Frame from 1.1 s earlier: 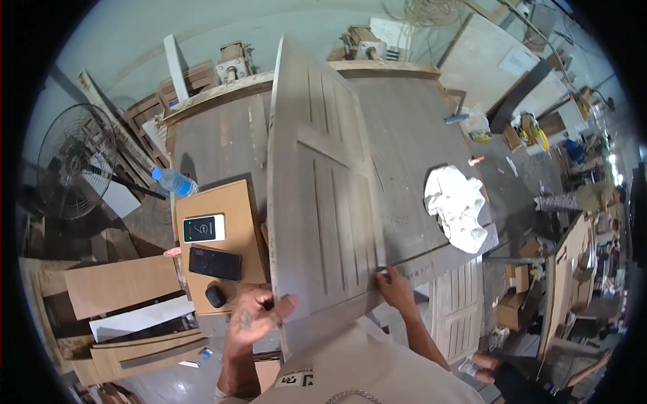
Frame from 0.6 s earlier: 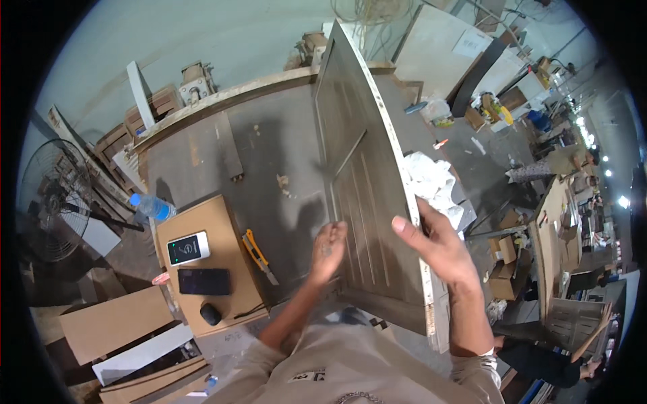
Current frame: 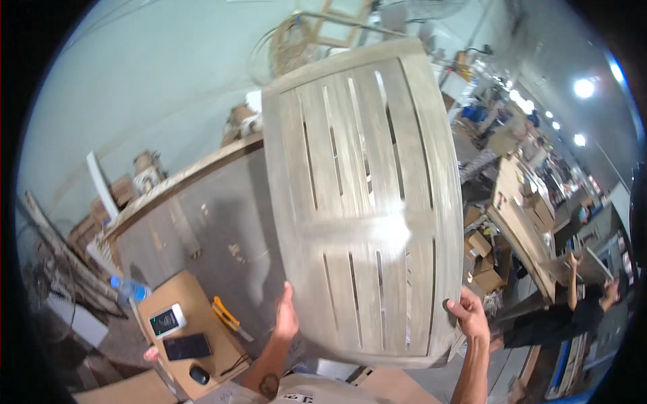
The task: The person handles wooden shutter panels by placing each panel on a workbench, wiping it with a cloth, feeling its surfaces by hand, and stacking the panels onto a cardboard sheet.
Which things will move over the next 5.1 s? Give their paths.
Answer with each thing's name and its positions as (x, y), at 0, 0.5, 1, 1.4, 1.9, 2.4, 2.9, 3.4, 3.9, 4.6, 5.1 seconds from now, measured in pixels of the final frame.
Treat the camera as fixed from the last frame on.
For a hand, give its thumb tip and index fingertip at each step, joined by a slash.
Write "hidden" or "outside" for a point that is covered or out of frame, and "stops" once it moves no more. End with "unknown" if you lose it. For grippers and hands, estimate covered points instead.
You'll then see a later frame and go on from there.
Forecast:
slatted wooden shutter panel: (366, 230) (435, 324) (470, 369) outside outside outside outside outside outside hidden hidden
slatted wooden shutter panel: (580, 268) (580, 268) (580, 268) (580, 268) (580, 268) (580, 268) (423, 297) (421, 307) (443, 331) (421, 274) (291, 223)
left hand: (288, 285)/(299, 281) (353, 332)/(356, 326) (435, 350)/(418, 352) outside outside (331, 349)/(319, 348) (318, 361)/(310, 362) (390, 306)/(388, 312) (433, 326)/(431, 325) (393, 289)/(393, 287) (255, 257)/(262, 253)
right hand: (444, 298)/(442, 286) (464, 388)/(454, 390) outside outside outside (370, 396)/(366, 398) (425, 334)/(414, 345) (419, 352)/(411, 354) (407, 383)/(405, 380) (473, 349)/(466, 344) (413, 254)/(408, 246)

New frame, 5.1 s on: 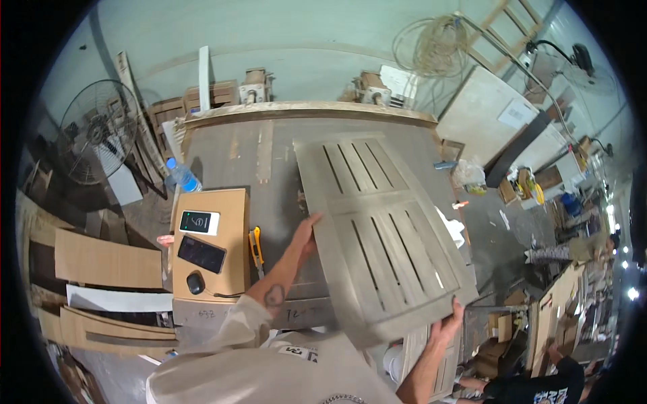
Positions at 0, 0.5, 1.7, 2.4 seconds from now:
slatted wooden shutter panel: (372, 205) (342, 177) (326, 179) (321, 168)
left hand: (321, 214)/(330, 215) (296, 229)/(278, 215) (286, 167)/(267, 157) (286, 162)/(265, 157)
right hand: (456, 301)/(456, 292) (384, 275)/(377, 284) (358, 185)/(370, 172) (363, 186)/(370, 176)

